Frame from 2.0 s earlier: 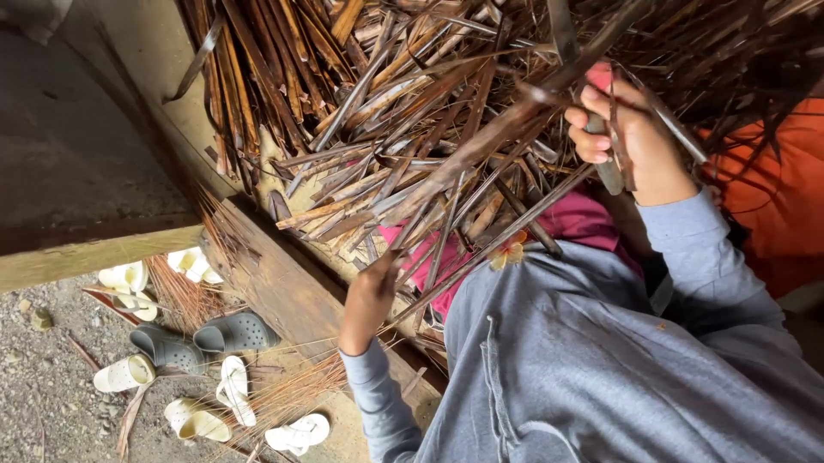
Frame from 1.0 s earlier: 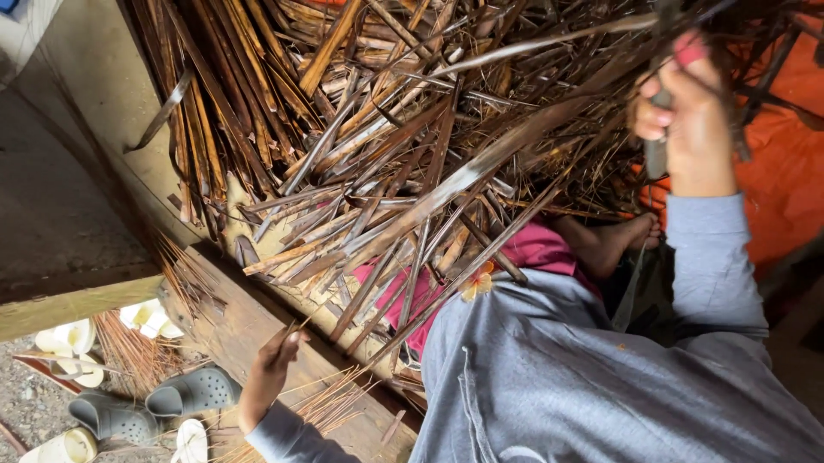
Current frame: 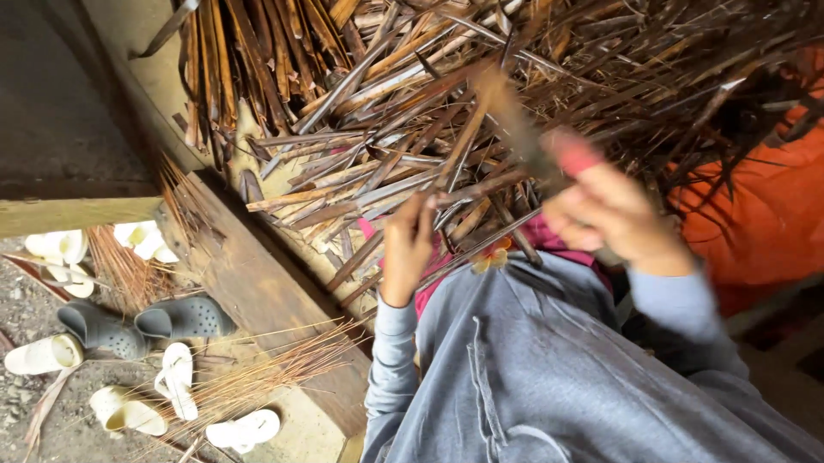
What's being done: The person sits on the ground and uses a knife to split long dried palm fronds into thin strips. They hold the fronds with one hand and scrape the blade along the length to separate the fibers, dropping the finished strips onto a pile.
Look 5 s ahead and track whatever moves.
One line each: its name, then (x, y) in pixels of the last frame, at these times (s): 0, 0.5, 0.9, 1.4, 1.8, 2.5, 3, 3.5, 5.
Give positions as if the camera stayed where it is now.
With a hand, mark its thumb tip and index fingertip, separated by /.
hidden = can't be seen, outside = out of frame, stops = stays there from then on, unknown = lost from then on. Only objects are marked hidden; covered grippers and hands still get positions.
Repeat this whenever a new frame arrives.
metal knife: (525, 144) (455, 190) (574, 117) (477, 172) (529, 138) (540, 140) (486, 180) (496, 173) (516, 154)
dried palm leaflet with thin midrib: (521, 45) (535, 104) (533, 123) (526, 115) (530, 122) (523, 141) (533, 133) (526, 141) (521, 145)
left hand: (432, 203)/(445, 195) (441, 223)/(441, 204) (430, 240)/(425, 220) (431, 243)/(423, 217) (428, 246)/(422, 259) (397, 253)/(401, 258) (445, 222)/(444, 226) (420, 234)/(428, 227) (405, 253)/(416, 257)
right hand: (573, 197)/(548, 137) (478, 213)/(456, 194) (581, 130)/(567, 105) (501, 195)/(483, 166) (545, 164)/(527, 116) (555, 158)/(542, 116) (504, 207)/(492, 173) (517, 199)/(500, 167) (529, 177)/(521, 139)

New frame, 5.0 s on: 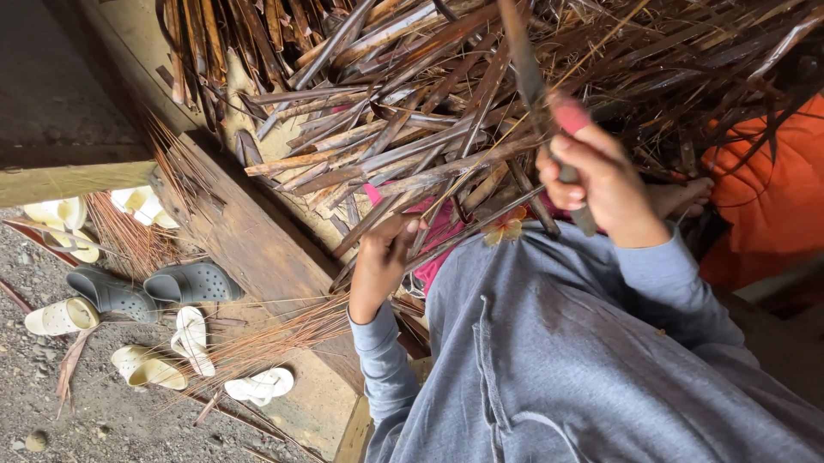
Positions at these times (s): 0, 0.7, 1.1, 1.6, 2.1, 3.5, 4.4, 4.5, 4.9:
metal knife: (541, 113) (490, 152) (562, 103) (487, 159) (544, 117) (488, 147) (617, 87) (534, 112) (509, 136)
dried palm leaflet with thin midrib: (547, 103) (549, 99) (553, 98) (553, 104) (550, 111) (523, 106) (532, 118) stops
left hand: (414, 225)/(426, 229) (422, 213)/(430, 201) (405, 222)/(410, 217) (434, 209)/(441, 207) (392, 230)/(400, 225) (425, 211)/(438, 217) (376, 244)/(387, 246) (394, 235)/(407, 240) (407, 234)/(421, 243)
right hand: (556, 142)/(547, 96) (515, 177)/(496, 143) (574, 129)/(560, 80) (511, 188)/(493, 149) (561, 151)/(548, 111) (517, 178)/(495, 130) (622, 105)/(635, 24) (557, 153)/(540, 92) (538, 165)/(518, 121)

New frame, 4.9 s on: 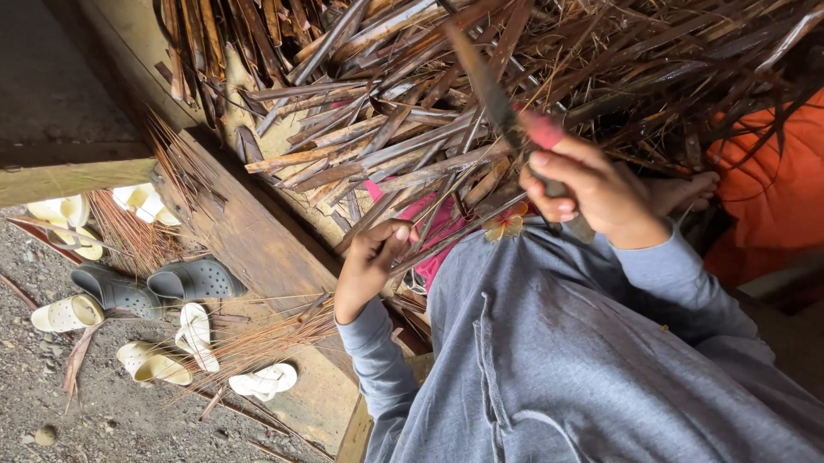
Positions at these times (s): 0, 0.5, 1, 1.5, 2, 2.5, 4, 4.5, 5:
metal knife: (510, 129) (595, 87) (713, 45) (508, 142) (499, 136) (489, 147) (461, 168) (668, 39) (496, 131)
dried palm leaflet with thin midrib: (528, 109) (545, 113) (532, 133) (277, 120) (545, 118) (534, 129) (489, 133) (472, 111) (482, 144)
left hand: (407, 229)/(420, 238) (376, 247)/(390, 254) (318, 271)/(334, 273) (116, 366)/(136, 350) (425, 210)/(436, 207) (465, 171)/(470, 167) (460, 189)/(466, 197) (434, 201)/(446, 208) (444, 203)/(456, 208)
right hand: (540, 158)/(519, 113) (605, 114)/(605, 110) (726, 48)/(734, 62) (552, 189)/(512, 132) (520, 163)/(493, 120) (518, 177)/(482, 136) (499, 196)/(472, 168) (668, 42)/(672, 27) (519, 149)/(495, 137)

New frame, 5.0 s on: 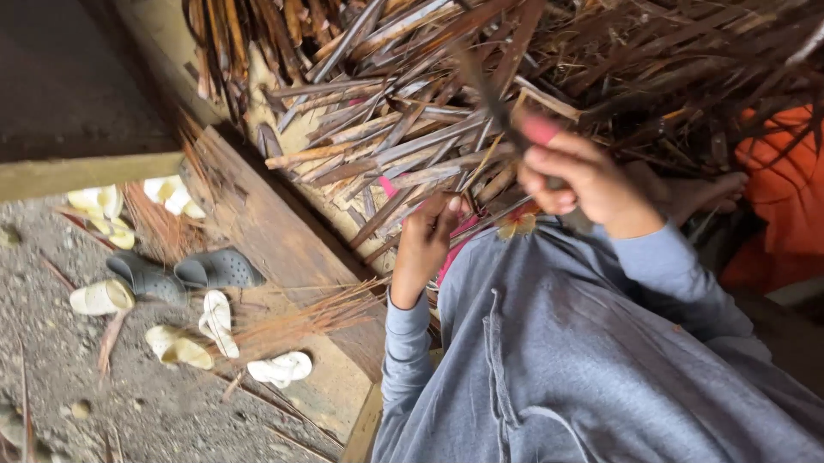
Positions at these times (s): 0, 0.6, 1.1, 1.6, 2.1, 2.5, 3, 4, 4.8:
metal knife: (510, 131) (609, 72) (546, 54) (523, 90) (511, 100) (469, 185) (487, 186) (497, 162) (526, 102)
dried palm leaflet with thin midrib: (496, 144) (335, 290) hidden hidden hidden hidden hidden hidden hidden
long brown palm leaflet: hidden hidden hidden hidden outside outside outside outside (623, 11)
left hand: (457, 203)/(469, 208) (303, 295)/(311, 295) (293, 123)/(294, 123) outside outside (361, 171)/(368, 175) (472, 203)/(492, 205) (462, 188)/(476, 172) (412, 208)/(423, 198)
right hand: (533, 150)/(509, 137) (611, 78)/(604, 30) (549, 108)/(557, 40) (534, 119)/(535, 71) (516, 135)/(517, 79) (493, 196)/(454, 146) (511, 201)/(476, 171) (512, 176)/(492, 154) (544, 127)/(534, 143)

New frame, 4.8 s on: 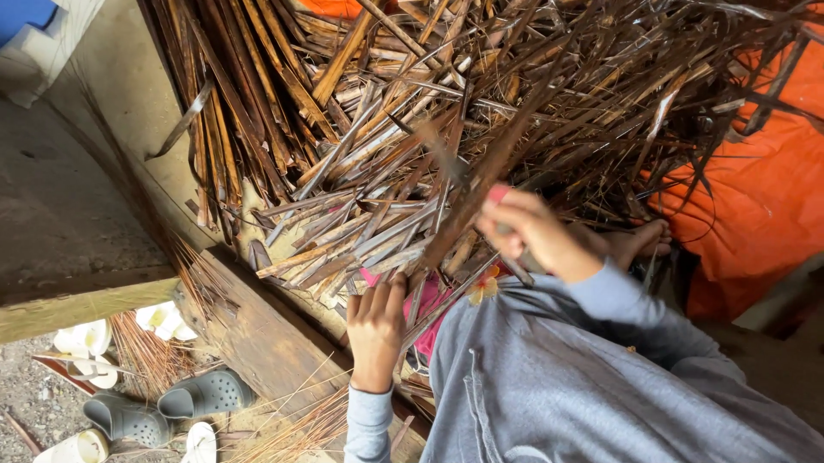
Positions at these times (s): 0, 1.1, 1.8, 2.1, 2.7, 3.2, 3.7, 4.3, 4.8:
metal knife: (469, 190) (456, 210) (512, 161) (545, 147) (706, 110) (651, 146) (439, 255) stops
long brown palm leaflet: (518, 122) (511, 153) (492, 179) (498, 188) (496, 212) (437, 172) (465, 154) (500, 173) (487, 167)
left hand: (392, 288)/(401, 278) (391, 285)/(404, 269) (290, 339)/(299, 332) (270, 356)/(268, 346) (219, 374)/(220, 365) (307, 294)/(313, 292) (419, 262)/(425, 248) (409, 269)/(421, 253) (418, 273)/(422, 256)
right hand: (487, 206)/(483, 220) (471, 225)/(467, 229) (518, 182)/(515, 182) (550, 167)/(544, 143) (723, 85)/(708, 97) (638, 155)/(645, 146) (459, 269)/(428, 242) (458, 264)/(431, 245) (455, 266)/(433, 249)

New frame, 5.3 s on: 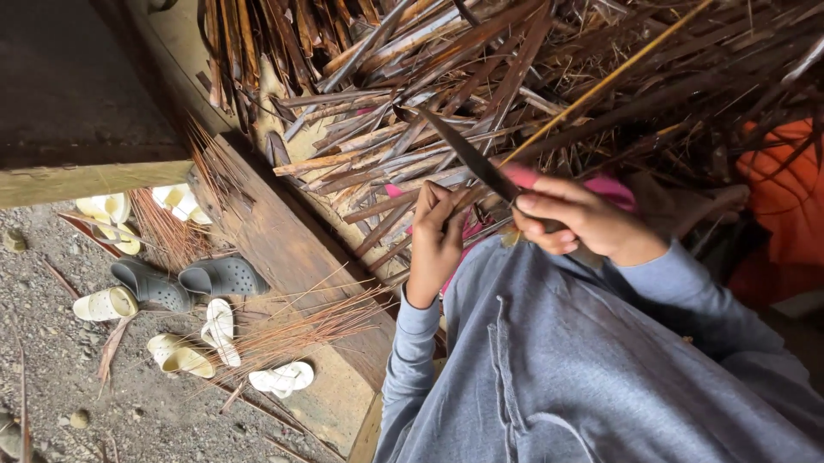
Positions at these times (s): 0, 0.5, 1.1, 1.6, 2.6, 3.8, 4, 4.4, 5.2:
metal knife: (502, 185) (578, 107) (492, 191) (568, 106) (563, 106) (534, 113) (660, 73) (457, 207) (606, 77)
long brown palm leaflet: (599, 85) (567, 97) (553, 78) (546, 107) (542, 101) (545, 107) (537, 117) (539, 91) (531, 108)
left hand: (462, 207)/(468, 190) (427, 220)/(432, 195) (457, 209)/(467, 229) (435, 220)/(442, 243) (396, 236)/(403, 243) (412, 229)/(422, 232) (385, 241)/(395, 244) (426, 212)/(429, 222) (385, 236)/(392, 226)
right hand: (524, 204)/(493, 177) (594, 137)/(582, 99) (512, 211)/(481, 180) (582, 128)/(556, 96) (574, 130)/(586, 132) (558, 146)/(546, 138) (663, 86)/(665, 34) (481, 224)/(456, 194) (613, 85)/(601, 73)

